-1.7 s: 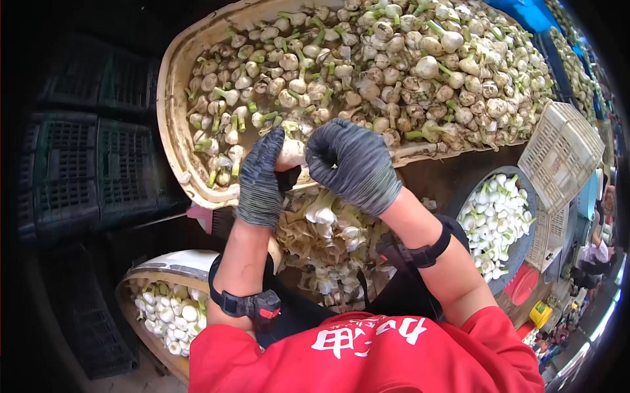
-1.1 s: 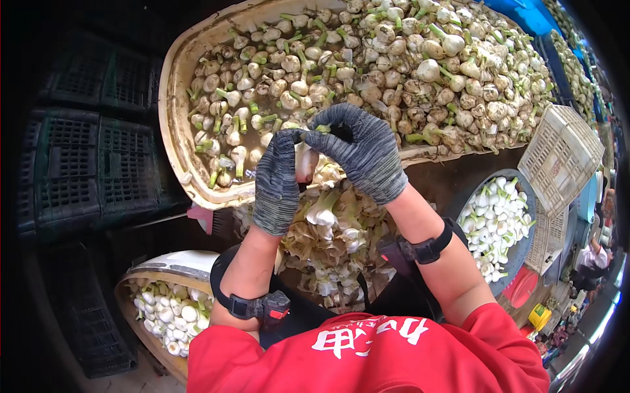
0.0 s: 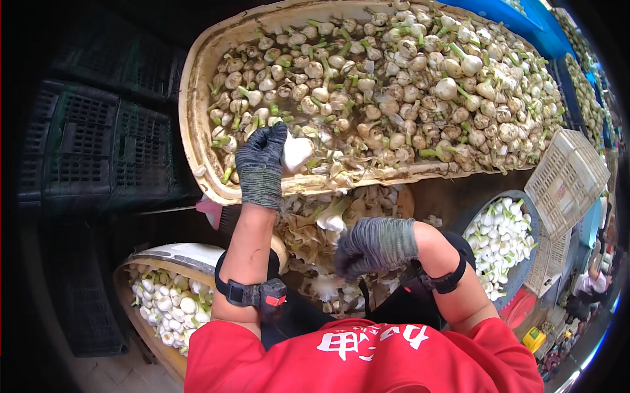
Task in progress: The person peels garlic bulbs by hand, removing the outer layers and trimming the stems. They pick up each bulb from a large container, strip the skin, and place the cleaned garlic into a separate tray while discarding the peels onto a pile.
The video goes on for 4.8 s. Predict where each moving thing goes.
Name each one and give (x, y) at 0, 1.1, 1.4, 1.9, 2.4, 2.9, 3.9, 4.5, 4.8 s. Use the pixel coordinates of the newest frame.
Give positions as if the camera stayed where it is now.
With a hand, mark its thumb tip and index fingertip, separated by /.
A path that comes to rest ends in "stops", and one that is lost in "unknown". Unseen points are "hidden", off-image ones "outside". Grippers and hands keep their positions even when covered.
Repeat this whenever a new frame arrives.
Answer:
garlic bulb with green stem: (296, 151) (340, 151) (328, 159) (346, 141) (338, 150) (137, 346) hidden hidden hidden
large garlic bulb with green stem: hidden hidden hidden hidden hidden hidden (319, 147) (326, 170) (315, 164)
left hand: (281, 129)/(283, 134) (338, 149)/(343, 133) (338, 157)/(327, 135) (321, 153)/(316, 145) (338, 159)/(345, 145) (241, 135)/(243, 134) (294, 125)/(317, 127) (307, 148)/(320, 144) (298, 136)/(324, 139)
right hand: (341, 255)/(332, 244) (362, 164)/(363, 146) (337, 169)/(344, 154) (359, 154)/(366, 142) (356, 150)/(359, 131) (345, 137)/(342, 127) (345, 146)/(343, 133) (366, 123)/(368, 120) (337, 163)/(334, 155)

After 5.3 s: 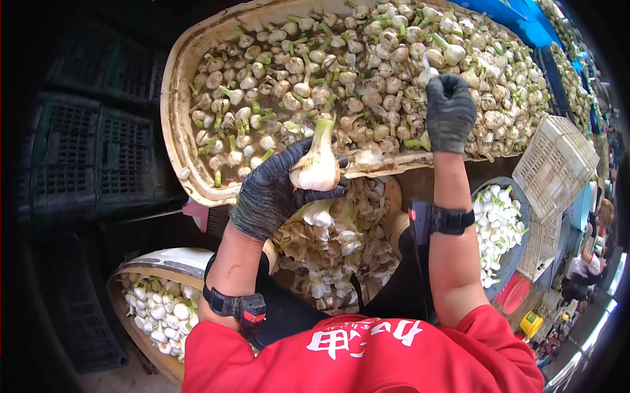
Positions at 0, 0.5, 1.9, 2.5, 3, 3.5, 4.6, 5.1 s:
large garlic bulb with green stem: (317, 167) (321, 178) (311, 137) (319, 120) (260, 138) hidden hidden hidden
garlic bulb with green stem: hidden hidden hidden hidden hidden hidden (261, 141) (295, 154)
left hand: (292, 149)/(316, 141) (318, 171)/(327, 161) (328, 158)/(305, 114) (276, 131)/(298, 102) (233, 112)/(267, 110) (144, 273)/(131, 270) (243, 127)/(268, 120) (274, 135)/(290, 134)
right hand: (425, 78)/(429, 80) (310, 151)/(333, 138) (346, 137)/(349, 127) (352, 114)/(349, 113) (340, 233)/(334, 217) (330, 221)/(332, 207) (304, 146)/(306, 142) (317, 147)/(318, 141)

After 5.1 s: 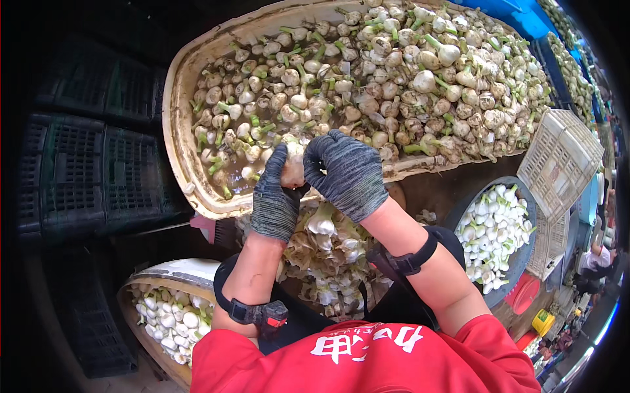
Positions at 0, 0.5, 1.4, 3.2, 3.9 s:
garlic bulb with green stem: (292, 168) (294, 181) (298, 172) hidden hidden
garlic bulb with green stem: hidden hidden hidden (272, 160) (293, 172)
left hand: (272, 150)/(288, 148) (285, 174)/(294, 155) (283, 153)/(295, 145) (241, 148)/(246, 153) (281, 155)/(286, 150)
right hand: (313, 161)/(314, 155) (342, 175)/(348, 157) (320, 183)/(325, 153) (307, 201)/(308, 188) (312, 169)/(312, 161)

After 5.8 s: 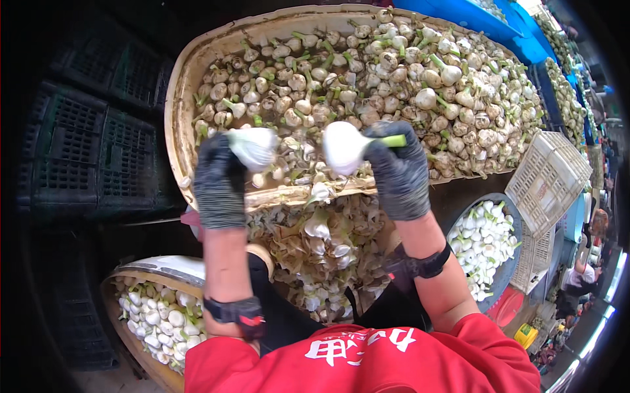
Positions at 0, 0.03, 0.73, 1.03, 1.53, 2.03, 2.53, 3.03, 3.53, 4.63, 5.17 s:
garlic bulb with green stem: (345, 147) (355, 144) (541, 247) hidden hidden hidden hidden hidden hidden hidden hidden
garlic bulb with green stem: hidden hidden hidden hidden (269, 158) (298, 164) (301, 180) (306, 193) (267, 155) (321, 163) (559, 250)
left hand: (260, 150)/(264, 141) (253, 152)/(260, 141) (354, 133)/(353, 116) (261, 180)/(255, 171) (255, 140)/(278, 146) (278, 149)/(295, 147) (292, 145)/(316, 153) (288, 154)/(315, 159) (240, 136)/(243, 133) (313, 156)/(321, 139) (273, 146)/(271, 148)
right hand: (368, 143)/(369, 134) (387, 136)/(383, 128) (321, 226)/(320, 206) (325, 220)/(329, 199) (311, 166)/(313, 161) (320, 167)/(322, 161) (382, 151)/(393, 145) (329, 158)/(325, 160) (321, 266)/(310, 260) (341, 146)/(337, 135) (315, 232)/(322, 213)

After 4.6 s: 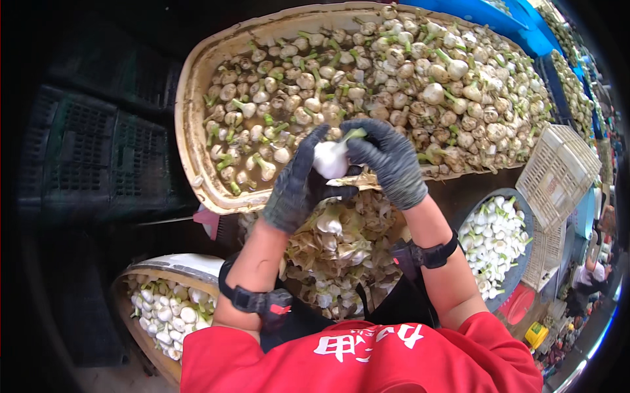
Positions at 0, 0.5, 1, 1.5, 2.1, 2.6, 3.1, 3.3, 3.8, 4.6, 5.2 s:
garlic bulb with green stem: (332, 159) (568, 247) hidden hidden hidden hidden hidden hidden hidden hidden hidden
garlic bulb with thick green stem: hidden hidden (281, 154) (306, 168) (311, 169) (327, 185) (295, 171) (320, 178) (312, 168) (312, 170) (325, 154)
left hand: (323, 152)/(332, 136) (284, 143)/(283, 146) (276, 140)/(285, 141) (286, 141)/(309, 147) (297, 148)/(317, 145) (308, 151)/(345, 168) (266, 135)/(301, 143) (299, 143)/(338, 152) (299, 148)/(315, 145) (294, 142)/(333, 149) (281, 133)/(287, 122)
right hand: (351, 142)/(348, 132) (327, 228)/(334, 209) (327, 180)/(329, 170) (322, 164)/(325, 157) (389, 147)/(396, 146) (344, 144)/(340, 145) (340, 196)/(340, 165) (331, 171)/(329, 147) (347, 162)/(352, 165) (352, 168)/(352, 163) (330, 176)/(338, 155)

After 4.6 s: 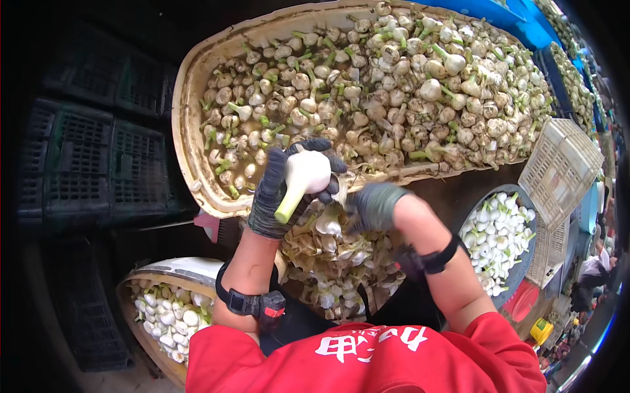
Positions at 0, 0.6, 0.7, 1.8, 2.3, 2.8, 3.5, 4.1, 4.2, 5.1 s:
garlic bulb with thick green stem: (306, 174) (321, 156) (316, 158) hidden hidden hidden hidden hidden hidden hidden
small garlic bulb with green stem: hidden hidden hidden hidden hidden hidden (287, 170) (305, 159) (308, 159) (318, 171)
left hand: (287, 146)/(327, 152) (276, 137)/(282, 125) (324, 153)/(318, 132) (149, 200)/(161, 147) (272, 161)/(265, 161) (285, 161)/(278, 157) (282, 165)/(283, 151) (287, 145)/(308, 141) (290, 148)/(307, 144) (346, 183)/(330, 156)
right hand: (349, 170)/(349, 165) (326, 178)/(334, 157) (330, 175)/(340, 152) (329, 152)/(322, 139) (316, 165)/(318, 153) (306, 173)/(311, 160) (285, 187)/(292, 158) (326, 156)/(326, 146) (328, 158)/(328, 151) (337, 150)/(338, 138)

